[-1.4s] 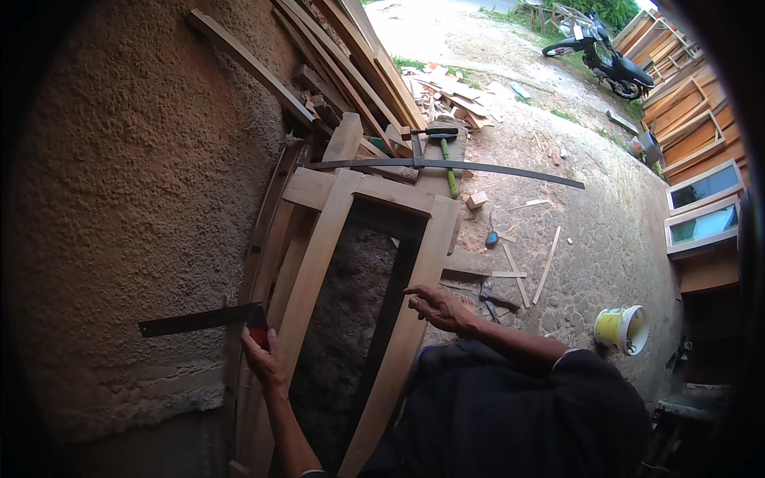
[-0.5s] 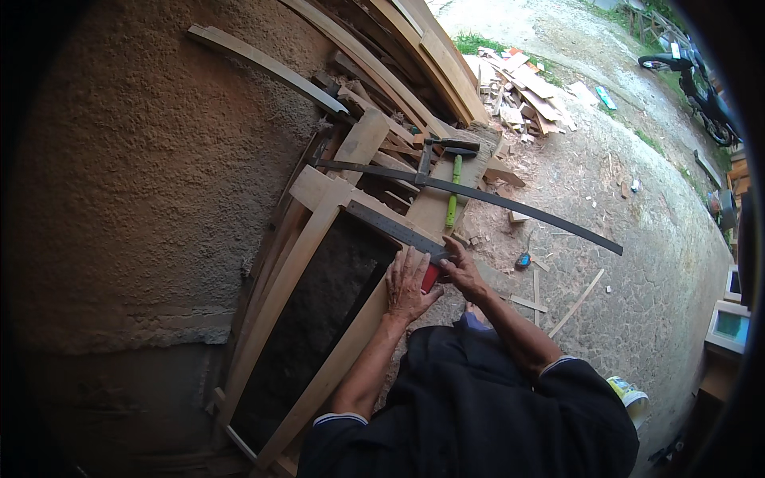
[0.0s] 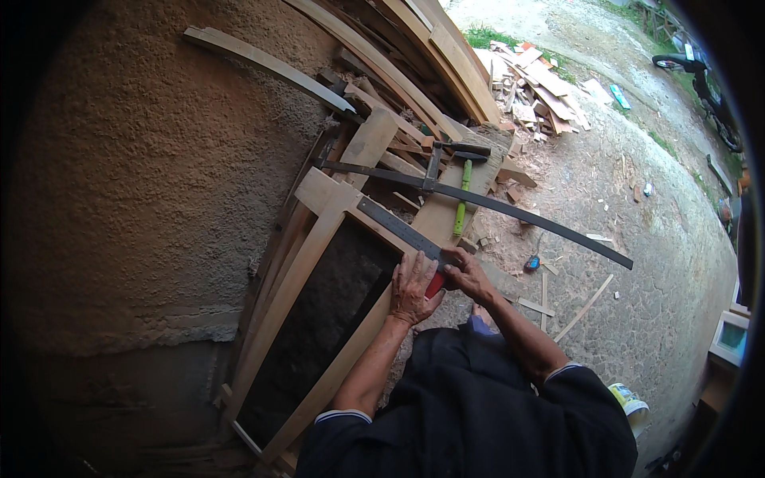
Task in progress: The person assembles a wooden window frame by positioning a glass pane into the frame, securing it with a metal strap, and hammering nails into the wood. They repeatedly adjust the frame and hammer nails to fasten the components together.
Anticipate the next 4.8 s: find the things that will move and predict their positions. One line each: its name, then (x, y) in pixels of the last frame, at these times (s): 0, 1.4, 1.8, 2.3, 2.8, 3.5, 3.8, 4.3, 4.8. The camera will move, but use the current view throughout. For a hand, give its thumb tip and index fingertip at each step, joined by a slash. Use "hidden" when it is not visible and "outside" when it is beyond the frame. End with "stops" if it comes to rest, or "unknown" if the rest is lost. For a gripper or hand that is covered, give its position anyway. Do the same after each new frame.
steel try square with red handle: (412, 237) (420, 243) (419, 242) (420, 249) (469, 254) (468, 244) (467, 245) (465, 239) (415, 259)
hammer with green handle: (464, 188) (464, 188) (464, 188) (464, 191) (465, 189) (485, 170) (526, 172) (524, 227) (474, 273)
long metal bar clamp: (473, 198) (468, 200) (472, 206) (459, 206) stops
left hand: (442, 292)/(434, 261) (443, 298)/(437, 266) (443, 298)/(437, 266) (452, 296)/(437, 277) (530, 253)/(527, 244) (522, 233)/(520, 226) (515, 234)/(513, 228) (519, 239)/(517, 232) (463, 299)/(441, 272)
right hand: (446, 267)/(443, 251) (474, 204)/(492, 202) (459, 188)/(478, 184) (463, 188)/(474, 188) (463, 187)/(473, 194) (484, 172)/(487, 172) (523, 173)/(525, 176) (511, 219)/(509, 215) (460, 272)/(456, 262)

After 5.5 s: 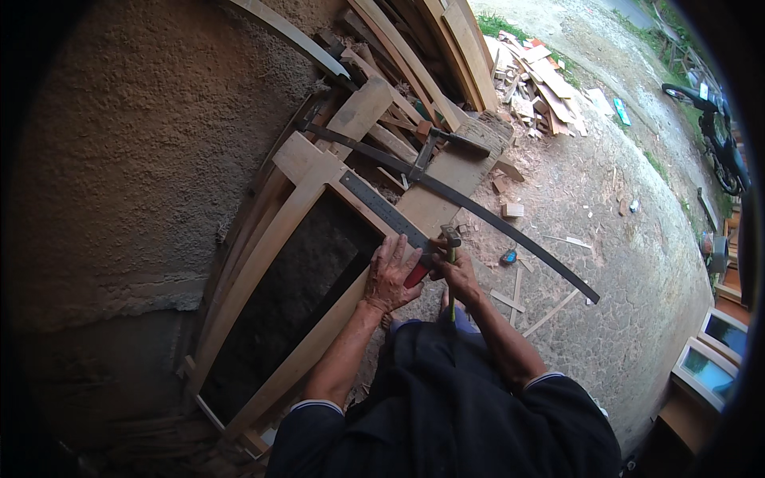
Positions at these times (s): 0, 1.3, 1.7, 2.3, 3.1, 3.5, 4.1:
hammer with green handle: (452, 269) (453, 266) (452, 266) (445, 210) (393, 181) (396, 177) (404, 178)
right hand: (434, 255)/(431, 242) (432, 257)/(430, 245) (431, 257)/(427, 246) (434, 197)/(433, 184) (389, 174)/(385, 160) (390, 174)/(385, 160) (399, 175)/(395, 161)

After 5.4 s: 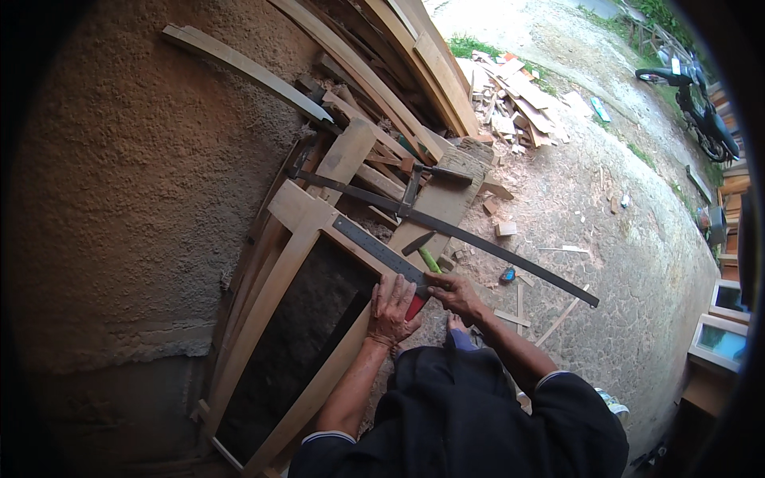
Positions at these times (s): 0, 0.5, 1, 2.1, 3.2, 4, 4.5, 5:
steel try square with red handle: (392, 258) (422, 211) (439, 184) (508, 362) (509, 322) stops
hammer with green handle: (435, 268) (480, 227) (491, 210) (507, 390) (505, 341) stops
left hand: (419, 315)/(412, 284) (419, 306)/(400, 277) (417, 305)/(399, 279) (423, 363)/(433, 352) (433, 306)/(430, 297) (434, 304)/(430, 295) (431, 303)/(427, 294) (462, 318)/(467, 312)
right hand: (430, 291)/(426, 277) (470, 237)/(465, 229) (487, 214)/(483, 206) (502, 383)/(505, 379) (499, 341)/(504, 335) (497, 367)/(497, 367) stops

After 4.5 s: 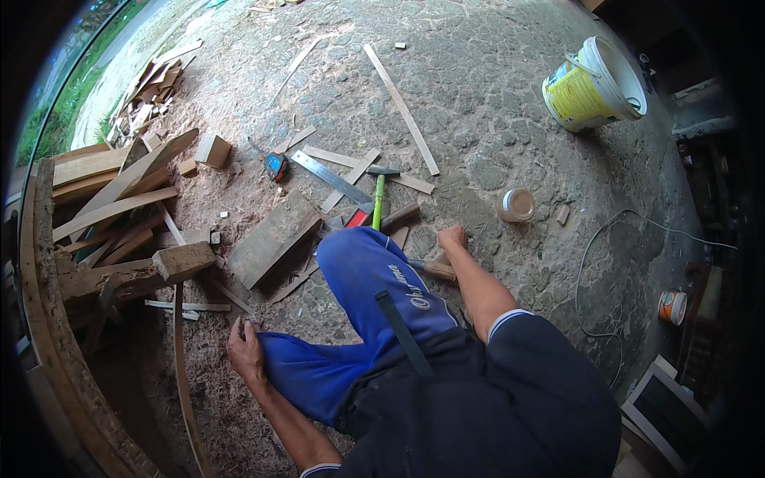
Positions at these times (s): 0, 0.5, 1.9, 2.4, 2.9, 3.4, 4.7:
left hand: (247, 323)/(237, 319) (261, 287)/(261, 271) (370, 241)/(384, 223) (356, 237)/(387, 218) (366, 235)/(388, 226) (388, 240)/(399, 228) (391, 241)/(402, 229)
right hand: (446, 234)/(447, 234) (439, 228)/(442, 229) (436, 248)/(441, 239) (436, 226)/(440, 225) (451, 228)/(449, 221) (462, 245)/(465, 237) (470, 234)/(467, 232)

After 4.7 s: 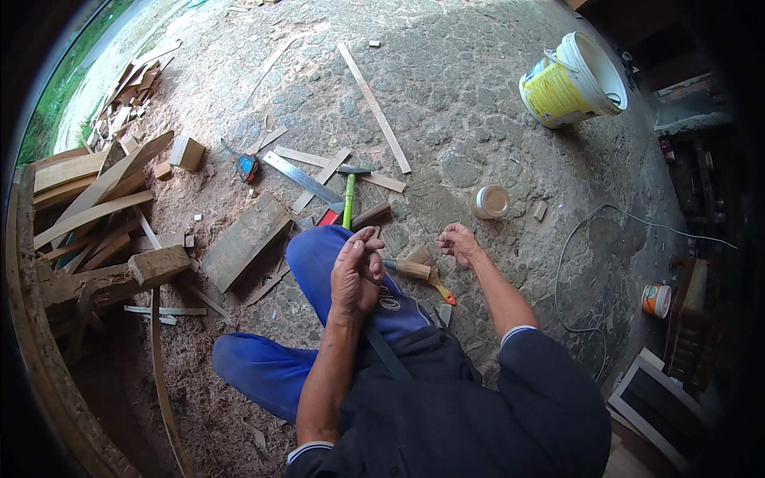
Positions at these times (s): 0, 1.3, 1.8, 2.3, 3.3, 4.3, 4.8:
hammer with green handle: (349, 198) (349, 198) (349, 198) (370, 190) hidden hidden hidden
small bunch of nails: (365, 255) hidden (265, 281) (271, 286) hidden hidden hidden
left hand: (358, 241)/(370, 228) (266, 254)/(285, 245) (252, 277)/(256, 272) (257, 280)/(259, 274) unknown
right hand: (443, 232)/(441, 230) (281, 280)/(278, 275) (266, 283)/(262, 269) (365, 188)/(366, 169) unknown

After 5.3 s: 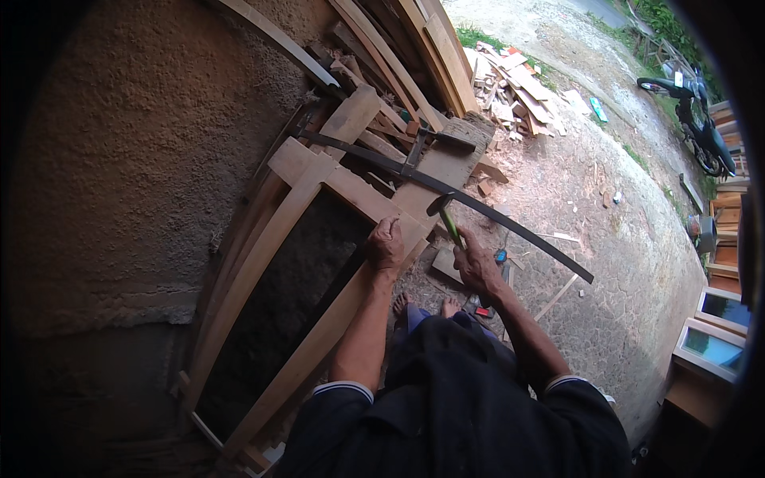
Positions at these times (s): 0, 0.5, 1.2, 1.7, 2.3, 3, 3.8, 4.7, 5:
hammer with green handle: (457, 238) (446, 210) (475, 143) (482, 149) stops
long metal bar clamp: (447, 190) (447, 190) (447, 190) (438, 188) (432, 188) (393, 200) (373, 290) stops
left hand: (396, 220)/(394, 218) (387, 222)/(388, 223) (355, 286)/(374, 305) (395, 286)/(408, 294) (361, 293)/(382, 317) (398, 269)/(430, 272) (388, 288)/(397, 283) (407, 289)/(418, 287) (407, 288)/(420, 295)
right hand: (457, 250)/(457, 223) (449, 223)/(448, 198) (483, 165)/(478, 143) (478, 218)/(483, 206) (471, 219)/(486, 222) (482, 284)/(496, 286) (468, 370)/(483, 370) (463, 362)/(481, 363) (464, 360)/(480, 362)

